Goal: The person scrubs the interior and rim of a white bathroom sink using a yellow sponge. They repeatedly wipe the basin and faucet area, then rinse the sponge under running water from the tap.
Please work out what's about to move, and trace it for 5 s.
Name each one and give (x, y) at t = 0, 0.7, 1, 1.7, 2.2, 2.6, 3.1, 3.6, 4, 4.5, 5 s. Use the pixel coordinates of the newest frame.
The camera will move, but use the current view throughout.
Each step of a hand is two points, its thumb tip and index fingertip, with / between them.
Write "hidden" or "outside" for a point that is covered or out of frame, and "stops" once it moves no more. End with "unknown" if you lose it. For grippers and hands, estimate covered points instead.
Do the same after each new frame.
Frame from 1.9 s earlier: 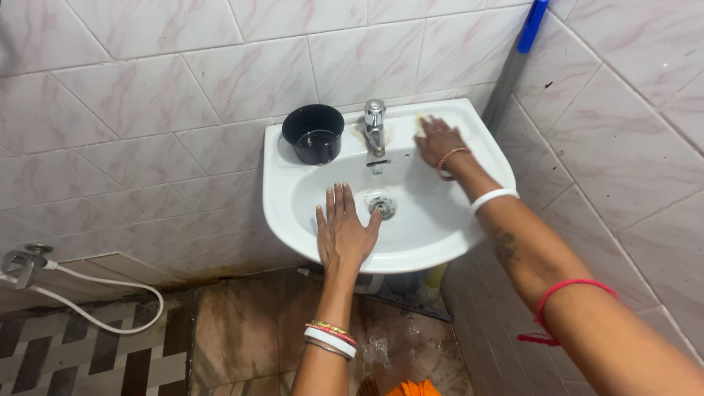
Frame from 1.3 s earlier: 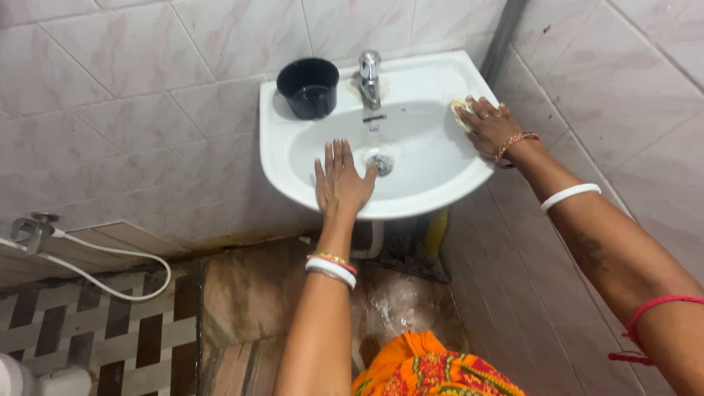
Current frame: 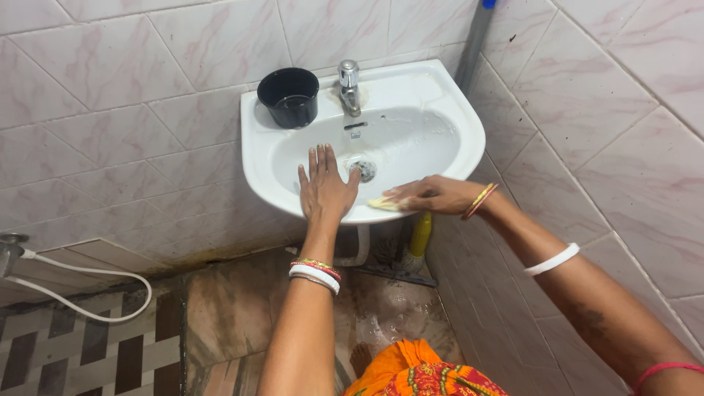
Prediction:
yellow sponge: (387, 204) (411, 201) (387, 210) (452, 134) (440, 121) (429, 110) (371, 113) (410, 113) (417, 111) (437, 121) (413, 131)
black plastic bowl: (288, 98) (288, 98) (288, 98) (288, 98) (288, 98) (288, 98) (288, 98) (288, 105) (343, 72) (417, 81) (406, 88)
left hand: (357, 170)/(324, 144) (353, 167)/(321, 146) (353, 168)/(319, 146) (354, 171)/(321, 148) (358, 173)/(325, 152) (342, 172)/(311, 145) (330, 169)/(299, 142) (298, 134)/(287, 118) (343, 113)/(339, 103) (413, 104)/(410, 94) (389, 140)/(386, 95)
right hand: (405, 209)/(391, 202) (425, 204)/(410, 201) (401, 211)/(388, 207) (452, 146)/(457, 120) (436, 142)/(447, 108) (440, 120)/(433, 100) (382, 124)/(375, 104) (417, 122)/(405, 103) (431, 115)/(416, 98) (449, 132)/(440, 119) (420, 141)/(414, 140)

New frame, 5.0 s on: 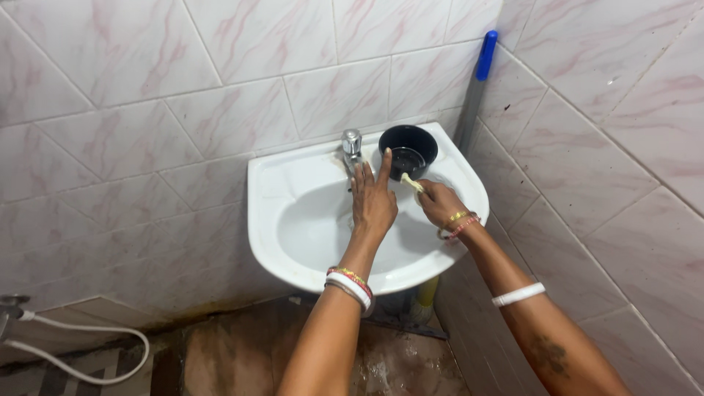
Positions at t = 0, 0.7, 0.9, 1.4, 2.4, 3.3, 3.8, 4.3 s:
yellow sponge: (412, 184) (372, 190) (330, 172) (318, 164) (318, 162) (285, 180) (293, 163) (276, 177)
left hand: (390, 193)/(386, 151) (330, 203)/(304, 174) (305, 216)/(278, 189) (301, 223)/(273, 198) (296, 218)/(272, 194) (278, 200)/(258, 185) (283, 205)/(260, 188) (283, 202)/(258, 187)
right hand: (420, 194)/(414, 191) (374, 187)/(371, 184) (339, 179)/(337, 171) (308, 182)/(320, 163) (302, 181)/(313, 160) (278, 204)/(269, 186) (293, 179)/(291, 160) (272, 201)/(264, 179)

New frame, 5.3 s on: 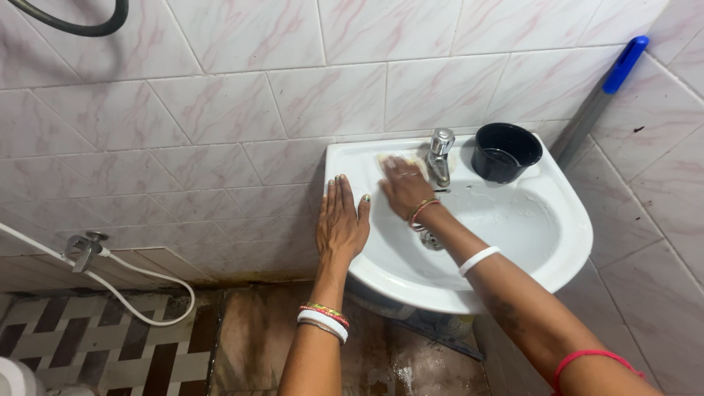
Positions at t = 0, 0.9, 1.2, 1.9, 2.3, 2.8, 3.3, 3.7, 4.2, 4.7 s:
yellow sponge: (393, 163) (377, 156) (369, 174) (382, 165) (359, 166) (380, 155) (392, 162) (349, 175) (360, 211) (431, 285)
left hand: (366, 198)/(340, 176) (369, 196)/(342, 175) (368, 195)/(342, 173) (367, 195)/(340, 172) (366, 198)/(340, 177) (368, 197)/(340, 176) (367, 198)/(339, 176) (366, 194)/(339, 173) (334, 183)/(320, 167) (371, 209)/(354, 184)
right hand: (381, 181)/(385, 159) (371, 173)/(372, 154) (372, 196)/(367, 172) (377, 185)/(381, 164) (356, 189)/(356, 167) (370, 173)/(375, 153) (386, 180)/(389, 161) (346, 204)/(339, 178) (348, 237)/(338, 216) (450, 294)/(448, 296)

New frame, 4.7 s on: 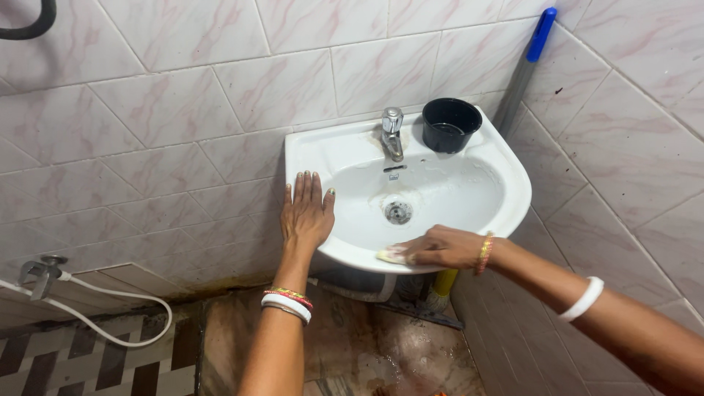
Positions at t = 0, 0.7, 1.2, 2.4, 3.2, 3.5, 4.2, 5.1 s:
yellow sponge: (393, 255) (403, 257) (364, 256) (369, 245) (421, 243) (483, 193) (449, 233) (448, 222)
left hand: (331, 193)/(313, 173) (332, 195)/(309, 177) (332, 196)/(310, 178) (338, 199)/(311, 180) (337, 199)/(312, 181) (338, 197)/(312, 180) (342, 202)/(316, 183) (356, 209)/(328, 191)
right hand: (410, 260)/(410, 264) (420, 256)/(425, 263) (385, 275)/(365, 258) (376, 249)/(377, 251) (433, 240)/(434, 243) (479, 209)/(478, 198) (449, 230)/(468, 245) (454, 220)/(466, 227)

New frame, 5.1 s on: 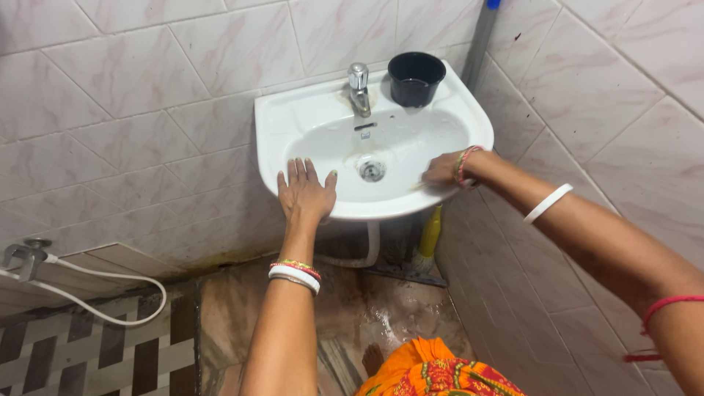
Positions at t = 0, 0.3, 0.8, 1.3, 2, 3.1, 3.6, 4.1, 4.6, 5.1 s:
yellow sponge: (425, 184) (415, 187) (438, 160) (419, 177) (459, 166) (460, 119) (462, 135) (464, 122) (455, 120) (469, 120)
left hand: (332, 174)/(305, 159) (333, 174)/(305, 158) (322, 169)/(294, 151) (318, 168)/(290, 151) (317, 168)/(291, 151) (319, 168)/(290, 150) stops
right hand: (430, 180)/(442, 188) (421, 191)/(433, 190) (446, 169)/(455, 170) (431, 183)/(436, 183) (473, 169)/(467, 167) (454, 141)/(464, 109) (459, 162)/(471, 127) (457, 147)/(466, 114) (462, 145)/(459, 114) (471, 140)/(472, 111)

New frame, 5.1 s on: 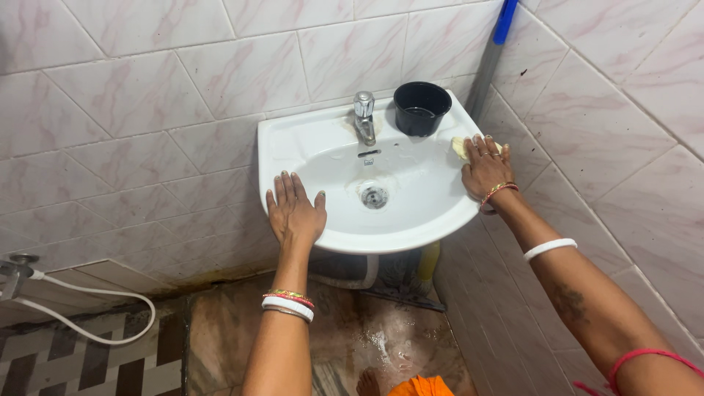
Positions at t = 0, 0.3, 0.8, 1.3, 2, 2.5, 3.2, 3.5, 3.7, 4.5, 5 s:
yellow sponge: (465, 147) (450, 181) (459, 174) (407, 237) (394, 237) (338, 236) (276, 195) (282, 207) (272, 174) (318, 142) (312, 145)
left hand: (320, 194)/(290, 174) (322, 196)/(291, 175) (323, 196)/(291, 176) (323, 196)/(293, 176) (322, 196)/(292, 177) (317, 190)/(290, 174) (233, 180)/(246, 169) (238, 180)/(248, 172) (248, 181)/(252, 171) (310, 193)/(290, 163) (314, 189)/(289, 161)
right hand: (468, 168)/(469, 139) (465, 203)/(455, 177) (470, 186)/(462, 162) (431, 246)/(403, 232) (412, 243)/(391, 235) (357, 242)/(332, 233) (288, 213)/(275, 191) (296, 226)/(281, 208) (281, 193)/(276, 173) (311, 159)/(315, 140) (316, 162)/(314, 144)

